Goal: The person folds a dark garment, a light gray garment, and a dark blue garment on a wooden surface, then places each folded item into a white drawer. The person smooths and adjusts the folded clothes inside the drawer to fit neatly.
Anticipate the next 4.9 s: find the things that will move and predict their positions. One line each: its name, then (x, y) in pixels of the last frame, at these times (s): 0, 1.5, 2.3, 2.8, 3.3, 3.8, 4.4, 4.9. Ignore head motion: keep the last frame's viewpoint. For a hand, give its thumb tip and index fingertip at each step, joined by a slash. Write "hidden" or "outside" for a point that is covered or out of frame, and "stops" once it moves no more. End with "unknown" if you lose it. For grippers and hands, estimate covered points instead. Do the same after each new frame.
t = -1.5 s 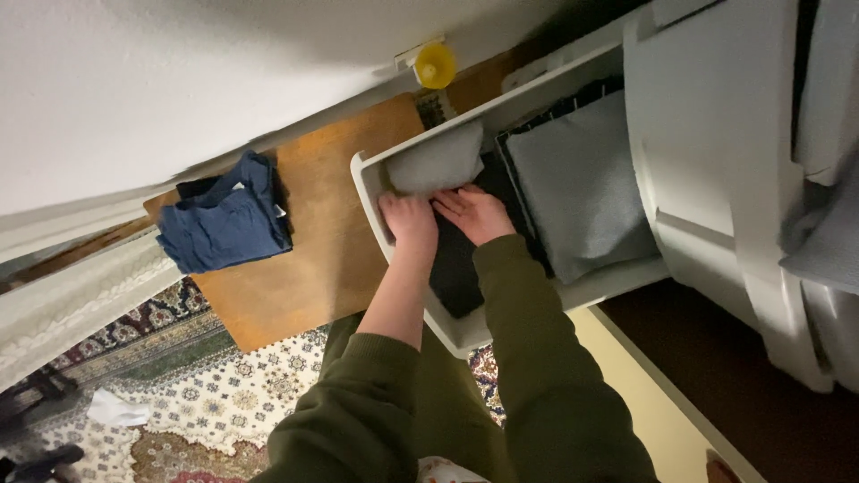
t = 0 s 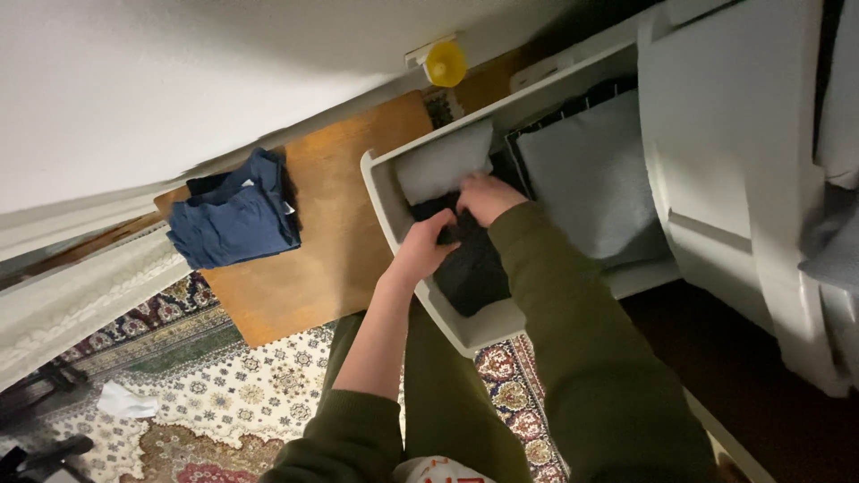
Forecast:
dark charcoal folded garment: (470, 262) (493, 226) (501, 215) stops
left hand: (458, 245)/(458, 224) (506, 209)/(521, 171) (474, 187)/(482, 156) (428, 211)/(430, 200) (305, 228)/(307, 222) (244, 236)/(242, 224) (244, 219)/(212, 201) (245, 213)/(242, 218)
right hand: (479, 204)/(466, 210) (446, 265)/(514, 220) (479, 273)/(483, 267) (445, 214)/(454, 207) (326, 225)/(328, 213) (276, 233)/(280, 224) (266, 218)/(274, 185) (239, 231)/(243, 220)

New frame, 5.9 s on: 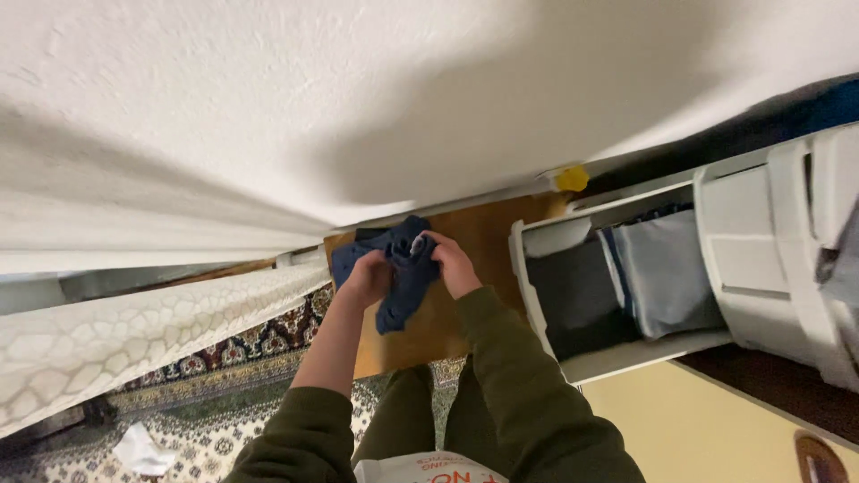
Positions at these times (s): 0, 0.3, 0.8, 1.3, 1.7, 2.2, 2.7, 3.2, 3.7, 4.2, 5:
dark navy blue underwear: (407, 268) (423, 259) (436, 263) (458, 233) (471, 225) (476, 225) (465, 231) (461, 292) (490, 240) (496, 230) (476, 249)
left hand: (387, 261)/(396, 255) (405, 253)/(406, 242) (448, 238)/(446, 231) (378, 204)/(372, 212) (369, 197)/(355, 206) (364, 189)/(352, 201) (353, 162)/(343, 178) (444, 232)/(416, 153) (471, 264)/(503, 202) (445, 256)/(457, 229) (413, 178)/(416, 223)
right hand: (431, 257)/(418, 235) (455, 229)/(466, 206) (434, 253)/(445, 242) (544, 223)/(558, 218) (596, 206)/(605, 193) (623, 194)/(637, 189) (578, 254)/(574, 255) (506, 241)/(494, 240) (511, 211)/(499, 202) (534, 201)/(528, 193) (526, 251)/(518, 224)

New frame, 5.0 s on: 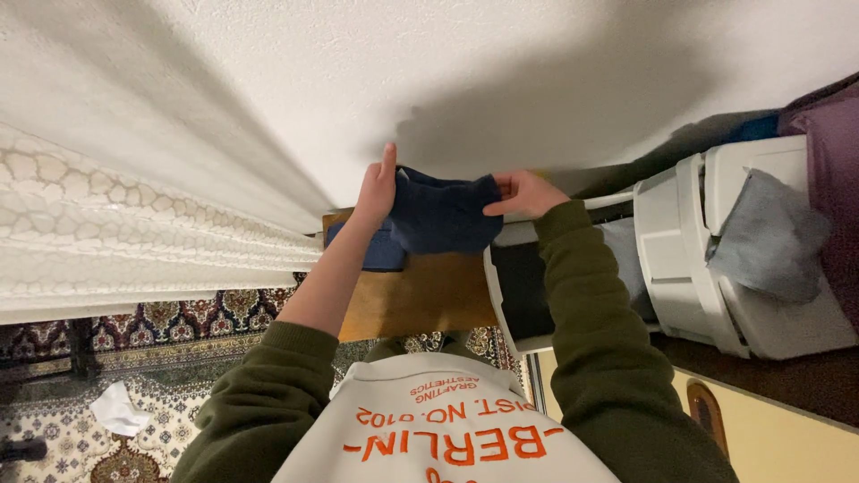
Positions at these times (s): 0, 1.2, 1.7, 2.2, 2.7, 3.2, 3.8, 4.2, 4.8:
dark navy blue underwear: (443, 212) (441, 202) (451, 222) (446, 216) (435, 229) (431, 224) (458, 227) (487, 232) (535, 240)
left hand: (396, 149)/(396, 189) (403, 169)/(402, 178) (419, 245)/(402, 220) (400, 186)/(395, 204) (396, 195)/(378, 217) (388, 199)/(374, 195) (406, 219)/(416, 211) (445, 221)/(448, 207) (503, 229)/(511, 208)
right hand: (478, 209)/(474, 190) (486, 211)/(485, 204) (481, 187)/(486, 208) (492, 185)/(491, 207) (474, 200)/(492, 215) (480, 201)/(489, 198) (499, 233)/(498, 226) (526, 255)/(524, 244) (552, 273)/(558, 279)

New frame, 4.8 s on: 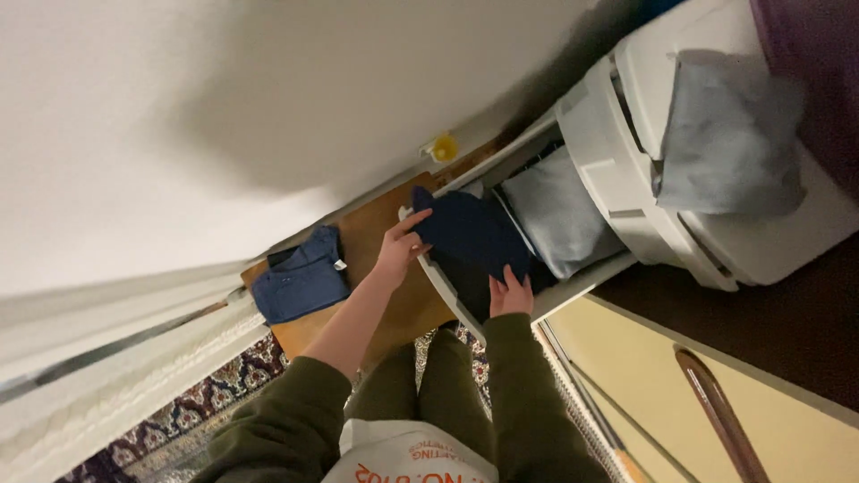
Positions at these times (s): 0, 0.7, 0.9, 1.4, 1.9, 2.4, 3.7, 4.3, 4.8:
dark navy blue underwear: (471, 233) (468, 261) (470, 265) (473, 273) (471, 277) (478, 279) (478, 275) (470, 266) (470, 266)
left hand: (422, 240)/(425, 210) (434, 247)/(437, 250) (448, 245)/(449, 236) (465, 244)/(458, 239) (472, 245)/(456, 239) (474, 243)/(462, 239) (479, 262)/(489, 244) (441, 253)/(419, 249) (424, 251)/(417, 247)
right hand: (506, 264)/(520, 263) (464, 306)/(492, 299) (482, 289)/(492, 298) (500, 291)/(503, 297) (498, 289)/(502, 298) (507, 294)/(515, 298) (487, 280)/(512, 274) (450, 315)/(473, 298) (461, 312)/(468, 297)

